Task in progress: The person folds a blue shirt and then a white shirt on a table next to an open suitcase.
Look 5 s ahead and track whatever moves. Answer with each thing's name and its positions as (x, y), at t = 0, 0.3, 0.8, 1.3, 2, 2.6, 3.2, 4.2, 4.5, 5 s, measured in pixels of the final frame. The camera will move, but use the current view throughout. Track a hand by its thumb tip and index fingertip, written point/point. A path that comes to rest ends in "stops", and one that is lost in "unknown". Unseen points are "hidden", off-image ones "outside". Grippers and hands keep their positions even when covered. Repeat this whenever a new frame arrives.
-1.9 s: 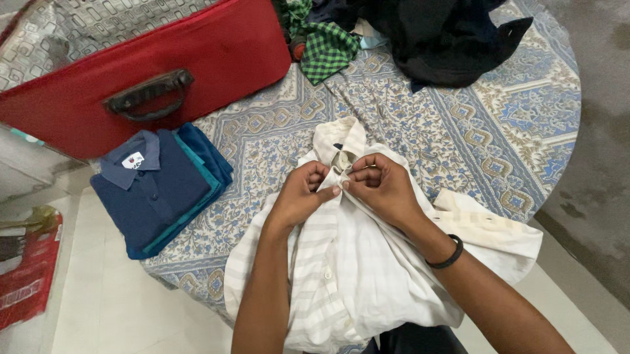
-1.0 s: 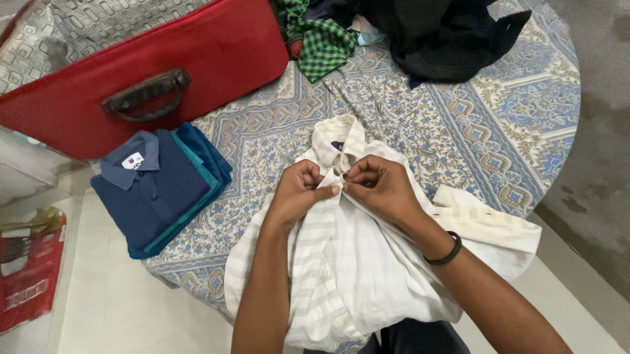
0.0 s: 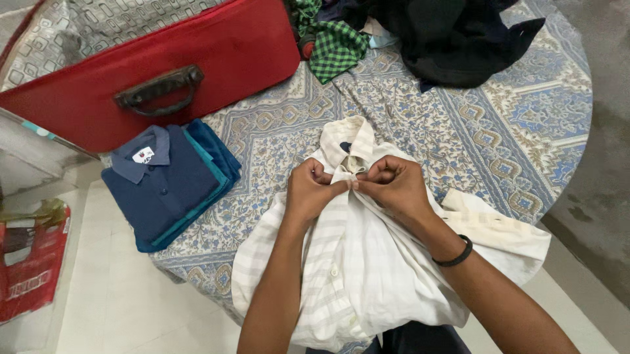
white striped button-up shirt: (364, 242) (363, 242) (363, 242) (363, 243) (359, 250) (358, 248) (357, 250) (358, 256) stops
left hand: (348, 183)/(320, 179) (345, 184)/(320, 178) (347, 190)/(320, 180) (346, 191)/(328, 178) (339, 187)/(344, 192) (338, 190)/(344, 198) (336, 192)/(340, 200) (343, 242)/(331, 231) (335, 232)/(333, 232) (354, 241)/(349, 243)
right hand: (356, 184)/(368, 180) (357, 183)/(367, 179) (363, 179)/(373, 169) (357, 186)/(375, 173) (345, 194)/(364, 194) (350, 200)/(356, 190) (348, 199)/(347, 200) (366, 217)/(370, 202) (375, 234)/(384, 228) (365, 254)/(368, 251)

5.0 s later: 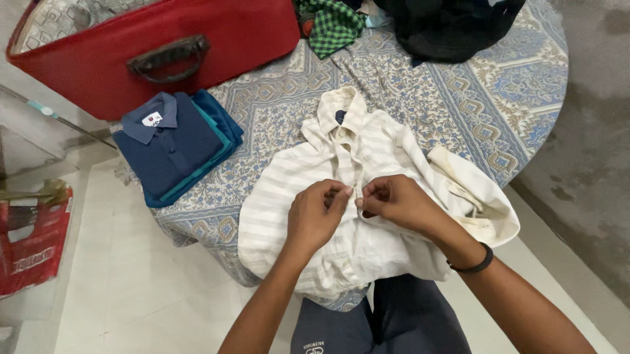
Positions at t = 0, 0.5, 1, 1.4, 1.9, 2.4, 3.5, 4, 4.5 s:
left hand: (350, 192)/(345, 195) (358, 198)/(353, 204) (356, 199)/(354, 202) (358, 200)/(355, 203) (359, 201)/(356, 206) (355, 203)/(354, 200) (352, 189)/(350, 195) (345, 186)/(338, 197) (315, 136)/(304, 135)
right hand: (360, 205)/(363, 206) (363, 205)/(367, 212) (367, 197)/(366, 202) (370, 196)/(365, 200) (371, 201)/(365, 200) (362, 207)/(364, 207) (358, 200)/(359, 195) (356, 217)/(363, 205) (382, 132)/(388, 118)

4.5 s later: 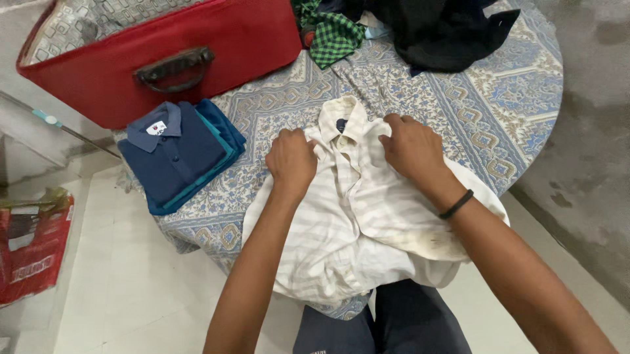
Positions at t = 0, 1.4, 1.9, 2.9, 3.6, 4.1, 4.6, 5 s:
white striped button-up shirt: (356, 211) (357, 141) (356, 171) (362, 174) (355, 173) (363, 175) (365, 179) (360, 181)
left hand: (315, 142)/(303, 142) (265, 46)/(257, 34) (337, 146)/(332, 129) (366, 230)/(381, 224) (382, 273)/(393, 265) (392, 288)/(413, 267) (373, 297)/(389, 291) (367, 329)/(372, 328)
right hand: (381, 139)/(386, 126) (407, 18)/(406, 2) (360, 143)/(354, 125) (410, 194)/(421, 170) (441, 243)/(403, 211) (432, 246)/(418, 221) (413, 247)/(409, 229) (426, 289)/(394, 256)

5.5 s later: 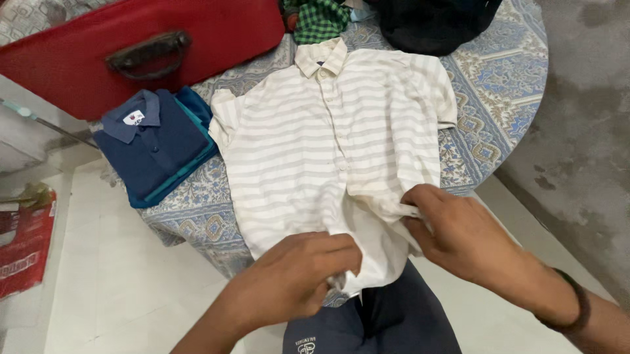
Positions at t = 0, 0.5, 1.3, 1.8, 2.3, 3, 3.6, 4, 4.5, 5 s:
white striped button-up shirt: (341, 163) (343, 166) (345, 175) (346, 192) (349, 196) (337, 180) (335, 171) stops
left hand: (332, 282)/(354, 262) (362, 281)/(348, 247) (348, 319)/(330, 307) (304, 338)/(286, 319) outside (335, 203)/(334, 209) (334, 163)/(331, 167) (336, 168)/(327, 170) (340, 164)/(333, 164) (338, 164)/(338, 168)
right hand: (403, 224)/(403, 202) (384, 273)/(378, 246) (373, 303)/(370, 267) (394, 285)/(395, 266) (400, 341)/(381, 302) (352, 197)/(353, 191) (337, 170)/(348, 166) (345, 169)/(349, 165) (348, 167)/(350, 171) (351, 158)/(352, 164)

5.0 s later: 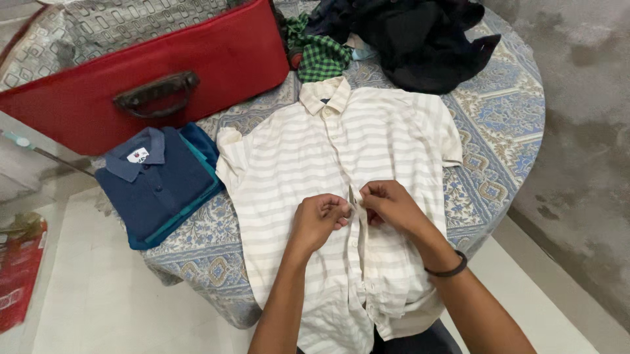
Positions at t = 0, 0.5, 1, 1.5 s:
right hand: (361, 199)/(362, 205) (359, 204)/(356, 204) (360, 207)/(354, 205) (353, 210)/(353, 209)

